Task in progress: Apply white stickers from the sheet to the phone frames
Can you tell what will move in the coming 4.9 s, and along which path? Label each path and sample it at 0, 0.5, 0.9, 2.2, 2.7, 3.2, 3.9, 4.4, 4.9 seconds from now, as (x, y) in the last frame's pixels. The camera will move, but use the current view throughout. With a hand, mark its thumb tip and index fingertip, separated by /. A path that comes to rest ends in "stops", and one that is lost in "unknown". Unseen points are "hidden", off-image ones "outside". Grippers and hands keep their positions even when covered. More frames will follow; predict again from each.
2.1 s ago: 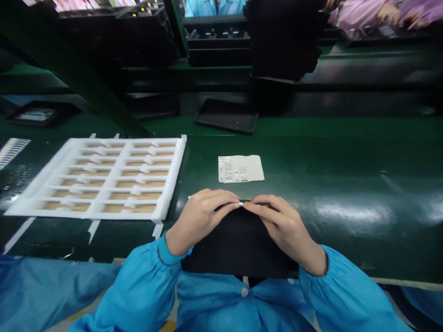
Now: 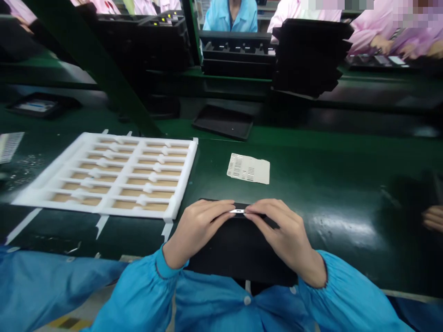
silver phone frame: (238, 212) (230, 218) (229, 221) (62, 190) (66, 187) (71, 183) (71, 183) hidden hidden
silver phone frame: hidden (378, 205) (378, 205) hidden hidden (400, 198) (269, 180) (257, 203) (245, 206)
black plastic tray: hidden (398, 216) (398, 216) (398, 216) (398, 216) (398, 216) (398, 216) (388, 193) (245, 122)
left hand: (231, 214)/(235, 208) (231, 219)/(236, 216) (231, 220)/(236, 217) (52, 188)/(56, 185) (61, 185)/(70, 176) (265, 222)/(273, 222) (268, 191)/(263, 171) (261, 190)/(263, 185) (254, 200)/(251, 197)
right hand: (252, 214)/(247, 212) (243, 218)/(237, 216) (246, 228)/(237, 216) unknown

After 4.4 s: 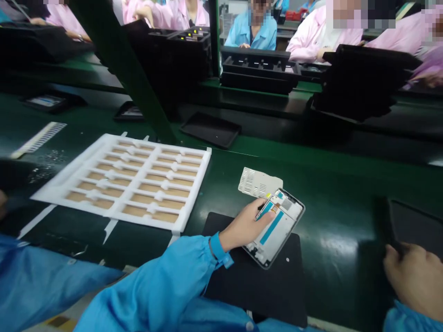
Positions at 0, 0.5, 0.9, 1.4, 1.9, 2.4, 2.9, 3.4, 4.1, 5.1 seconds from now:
silver phone frame: (274, 228) (260, 228) (257, 230) (257, 232) (259, 233) (282, 255) (301, 265) (301, 264) (297, 262) (244, 231)
black plastic tray: (419, 232) (263, 138) (257, 135) stops
left hand: (278, 212)/(278, 206) (269, 222)/(264, 217) (265, 223)/(259, 217) (266, 224)/(259, 219) (266, 224)/(259, 219) (269, 243)/(273, 241) (275, 251)/(279, 251) (274, 253)/(277, 253) (267, 258)/(281, 255) (253, 217)/(255, 216)
right hand: (386, 243)/(397, 232) (281, 156)/(276, 152) (267, 181)/(265, 183) (265, 184)/(263, 188) (283, 167)/(280, 173) (303, 240)/(302, 234) (297, 251)/(294, 248) (297, 257)/(295, 258) (302, 272)/(284, 258) (259, 186)/(258, 188)

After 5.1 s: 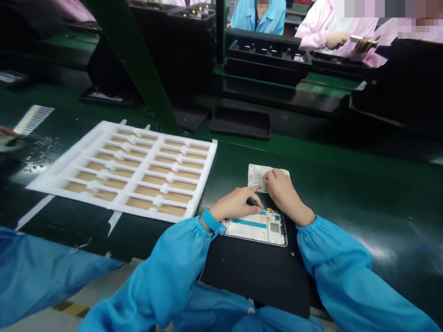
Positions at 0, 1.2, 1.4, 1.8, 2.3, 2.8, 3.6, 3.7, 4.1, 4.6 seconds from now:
silver phone frame: (255, 226) (271, 237) (269, 237) (270, 238) (270, 236) (266, 237) (269, 239) stops
left hand: (262, 212)/(264, 211) (266, 237)/(267, 230) (267, 237)/(267, 233) (267, 239)/(265, 237) (268, 239)/(265, 238) (265, 238)/(263, 238) (265, 238)/(266, 237) stops
right hand: (268, 181)/(266, 183) (294, 237)/(280, 214) (296, 242)/(277, 221) (299, 250)/(282, 253) (298, 248)/(284, 254) (291, 249)/(280, 256) (281, 243)/(275, 239) (280, 242)/(273, 239) (280, 241)/(275, 242) (280, 241)/(276, 244)

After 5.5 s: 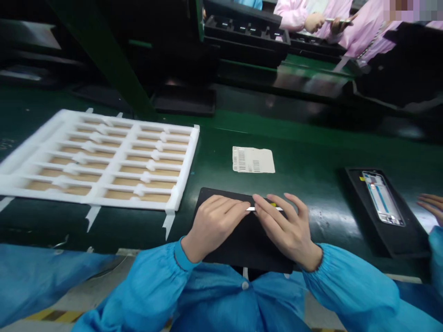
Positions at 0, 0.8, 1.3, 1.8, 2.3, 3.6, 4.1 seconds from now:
silver phone frame: (252, 209) (167, 209) (47, 177) hidden hidden (55, 166) (55, 166)
silver phone frame: (382, 197) hidden hidden hidden (373, 194) (253, 203) (254, 203)
left hand: (246, 211)/(249, 209) (139, 200)/(147, 196) (39, 173)/(33, 170) (129, 160)/(139, 140) (292, 219)/(299, 201) (258, 194)/(251, 196) (258, 193)/(250, 196)
right hand: (259, 215)/(253, 213) (312, 206)/(307, 200) unknown

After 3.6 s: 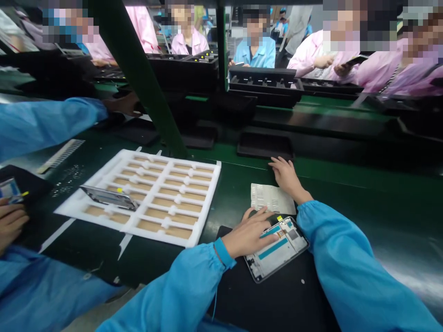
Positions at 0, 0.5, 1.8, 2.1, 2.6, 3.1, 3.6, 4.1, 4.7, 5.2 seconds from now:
silver phone frame: (276, 249) (276, 249) (307, 277) (313, 275) (310, 273) (309, 273) (294, 263) (257, 239) (257, 239) (291, 268)
left hand: (281, 239)/(272, 239) (281, 237)/(272, 238) (294, 276)/(297, 261) (297, 278)/(299, 273) (290, 267)/(294, 267) (292, 271)/(296, 268) (279, 254)/(290, 253) (263, 224)/(266, 224) (263, 224)/(267, 223) (272, 263)/(278, 254)
right hand: (277, 167)/(270, 164) (279, 196)/(276, 200) (310, 274)/(313, 274) (306, 277)/(310, 280) (320, 275)/(317, 277) (318, 278)/(305, 272) (314, 259)/(304, 250) (266, 197)/(265, 200) (287, 186)/(285, 189) (303, 266)/(296, 262)

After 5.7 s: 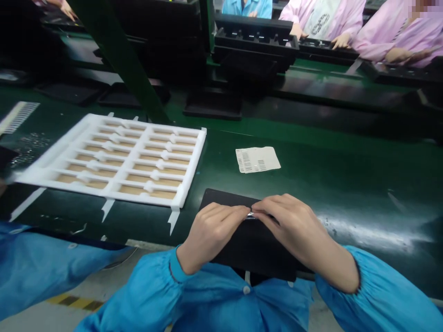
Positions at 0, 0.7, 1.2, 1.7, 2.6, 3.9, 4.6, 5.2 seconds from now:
silver phone frame: (250, 215) (249, 213) (258, 226) (266, 234) (258, 217) (266, 241) (267, 245) (270, 252)
left hand: (242, 217)/(250, 212) (239, 216)/(248, 213) (247, 231)/(252, 224) (256, 225)/(256, 224) (246, 235)/(242, 221) (247, 242)/(255, 239) (244, 243)/(250, 239) (243, 251)/(250, 234)
right hand: (258, 211)/(254, 213) (263, 223)/(251, 212) (270, 229)/(265, 222) (290, 241)/(298, 206) (273, 221)/(256, 197) (270, 239)/(273, 208) (270, 251)/(284, 224) (270, 260)/(287, 235)

